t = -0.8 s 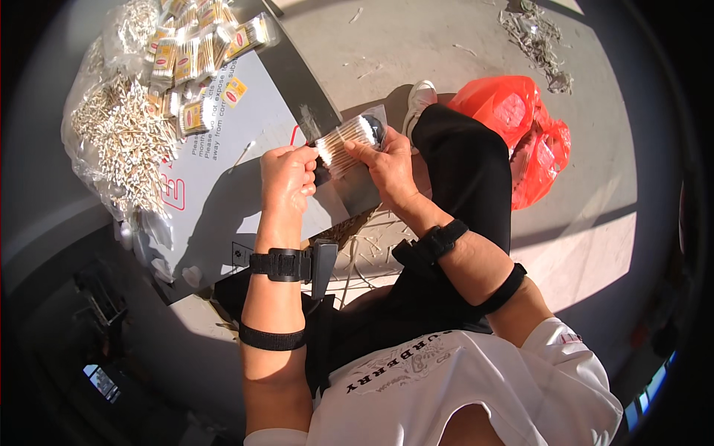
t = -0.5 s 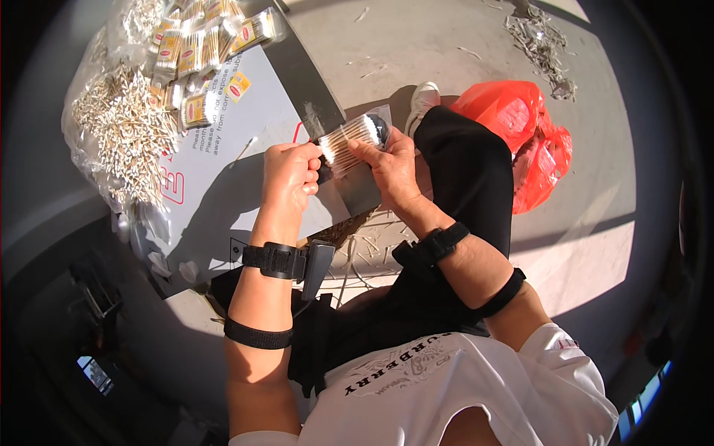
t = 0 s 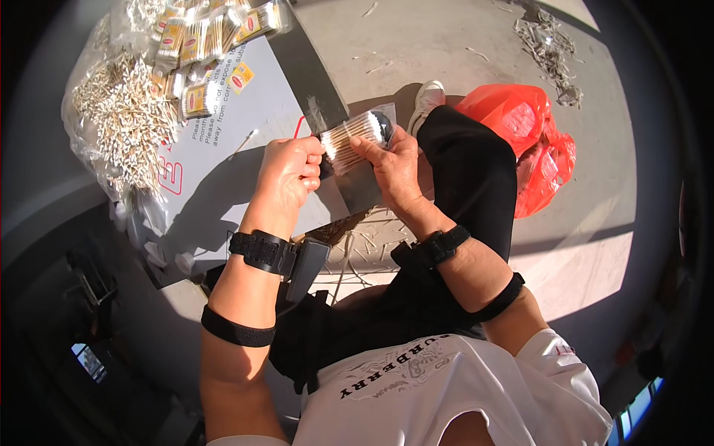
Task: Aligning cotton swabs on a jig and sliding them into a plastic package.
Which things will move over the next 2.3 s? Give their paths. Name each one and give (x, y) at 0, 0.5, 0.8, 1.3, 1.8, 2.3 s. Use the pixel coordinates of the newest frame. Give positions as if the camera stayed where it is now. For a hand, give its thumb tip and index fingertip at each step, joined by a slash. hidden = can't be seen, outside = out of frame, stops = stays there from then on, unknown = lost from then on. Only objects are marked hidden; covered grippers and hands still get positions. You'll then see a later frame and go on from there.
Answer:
left hand: (321, 145)/(310, 147) (323, 145)/(322, 146) (322, 142)/(321, 144) (321, 134)/(318, 141) (325, 140)/(322, 151) (334, 152)/(329, 159)

